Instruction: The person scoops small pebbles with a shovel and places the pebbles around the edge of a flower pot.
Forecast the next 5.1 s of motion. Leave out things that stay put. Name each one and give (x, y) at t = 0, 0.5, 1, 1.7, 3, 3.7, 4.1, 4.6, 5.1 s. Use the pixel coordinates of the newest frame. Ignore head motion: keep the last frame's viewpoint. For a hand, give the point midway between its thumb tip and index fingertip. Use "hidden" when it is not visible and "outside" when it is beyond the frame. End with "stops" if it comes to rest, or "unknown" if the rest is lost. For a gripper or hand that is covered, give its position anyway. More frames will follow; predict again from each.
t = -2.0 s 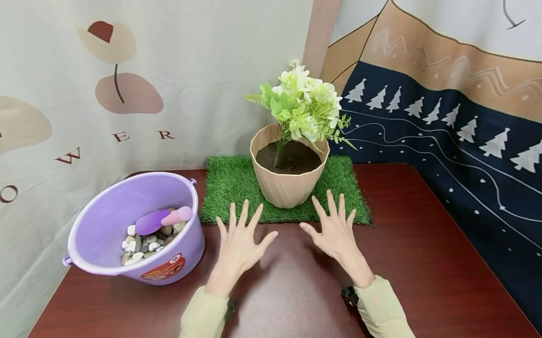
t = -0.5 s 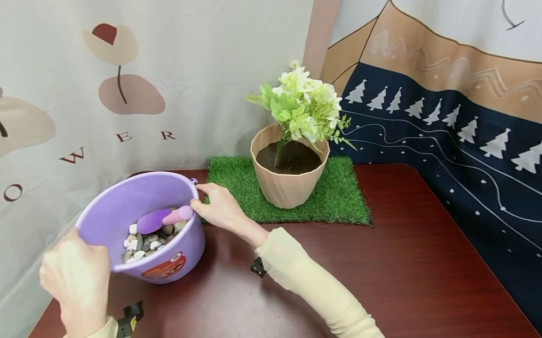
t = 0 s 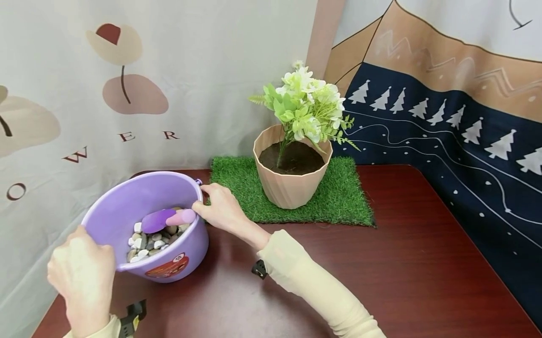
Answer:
purple plastic bucket: (145, 227) (153, 227) (175, 228) (210, 230) (268, 234) (297, 234) stops
purple shovel with pink handle: (167, 220) (167, 220) (167, 220) (167, 220) (167, 220) (167, 220) (167, 220) (308, 232) (307, 230)
left hand: (78, 245) (89, 242) (105, 237) (140, 235) (209, 227) (239, 224) (242, 222) (244, 216) (245, 214)
right hand: (189, 197) (197, 199) (219, 204) (255, 210) (313, 220) (342, 221) (344, 220) (310, 230) (312, 231)

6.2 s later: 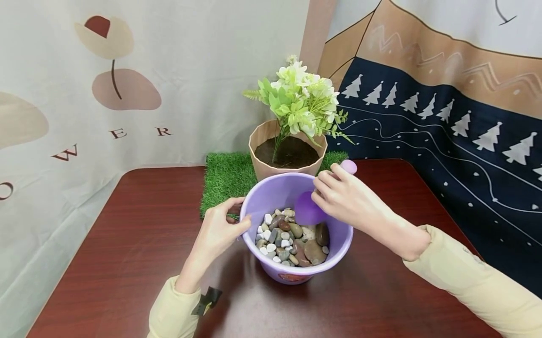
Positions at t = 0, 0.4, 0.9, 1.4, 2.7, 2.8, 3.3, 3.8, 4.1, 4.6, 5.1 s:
purple shovel with pink handle: (309, 209) (312, 203) (307, 205) (306, 211) (324, 184) (328, 178) (335, 157) (328, 145) (328, 138) (334, 145) (334, 165)
smooth tan oval pebble: (296, 230) (296, 230) (296, 230) (289, 244) (295, 201) (298, 193) (301, 163) (297, 150) (287, 157) stops

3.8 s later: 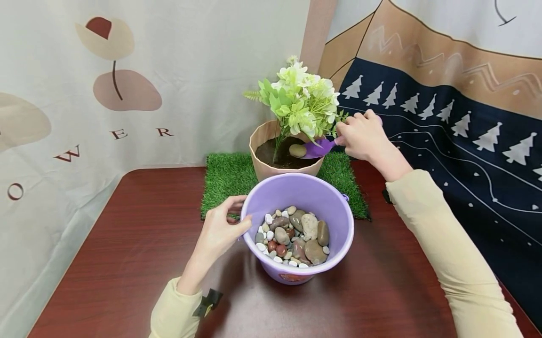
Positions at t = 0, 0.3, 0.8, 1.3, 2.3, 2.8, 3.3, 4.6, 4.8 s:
purple shovel with pink handle: (329, 146) (328, 138) (334, 146) (334, 165) (312, 209) (309, 213) (306, 210) (308, 199) (317, 192)
smooth tan oval pebble: (297, 150) (288, 158) stops
round gray-beige pebble: (281, 236) (281, 236) (281, 236) (281, 236) (281, 236) (284, 236) (284, 235) (285, 217) (291, 204)
right hand: (336, 138) (334, 131) (342, 135) (347, 153) (312, 199) (305, 201) (302, 198) (315, 188) (325, 182)

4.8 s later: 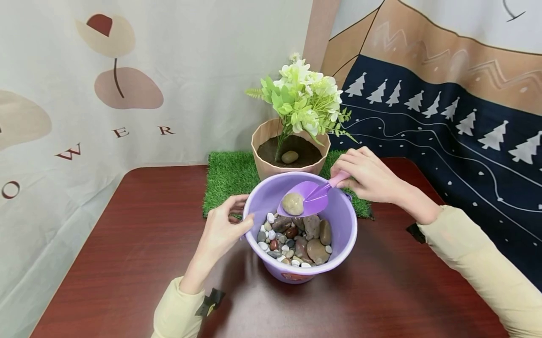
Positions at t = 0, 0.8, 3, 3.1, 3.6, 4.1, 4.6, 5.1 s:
purple shovel with pink handle: (319, 192) (340, 158) (341, 165) (341, 170) (328, 190) (320, 192) (316, 193) (318, 201)
round gray-beige pebble: (293, 204) (310, 158) (278, 151) stops
large cream speckled pebble: (312, 226) (312, 226) (312, 226) (312, 226) (312, 226) (312, 226) (312, 226) (303, 242)
right hand: (328, 181) (349, 152) (354, 158) (353, 161) (333, 178) (317, 180) (310, 177) (312, 185)

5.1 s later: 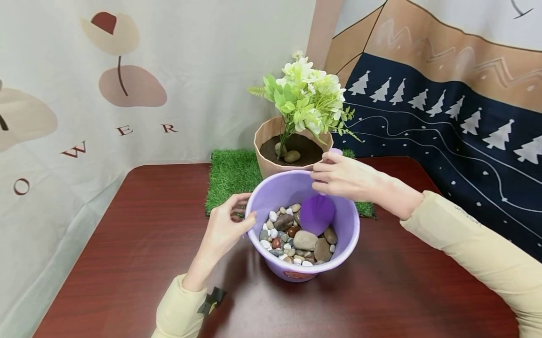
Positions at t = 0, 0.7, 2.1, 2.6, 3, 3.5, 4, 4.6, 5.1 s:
purple shovel with pink handle: (320, 200) (306, 214) (314, 204) (331, 180) (339, 164) (339, 148) (327, 143) (328, 142) (341, 156)
large cream speckled pebble: (305, 240) (289, 253) (286, 231) (299, 195) (304, 169) (304, 145) (298, 138) stops
right hand: (314, 184) (303, 199) (317, 195) (336, 174) (346, 158) (348, 143) (330, 141) (335, 142) (352, 151)

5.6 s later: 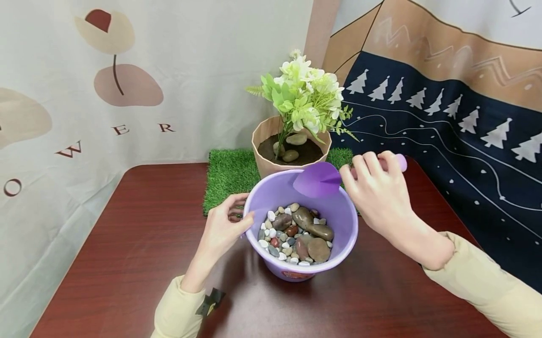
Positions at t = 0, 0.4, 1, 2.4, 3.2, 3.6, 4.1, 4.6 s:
purple shovel with pink handle: (339, 177) (329, 196) (322, 203) (317, 204) (307, 215) (305, 219) (310, 206) (327, 180)
oblong olive-brown pebble: (320, 231) (320, 231) (320, 231) (300, 245) (288, 248) (283, 251) (284, 230) (297, 194)
right hand: (349, 170) (330, 184) (314, 188) (313, 191) (303, 203) (302, 208) (312, 195) (333, 173)

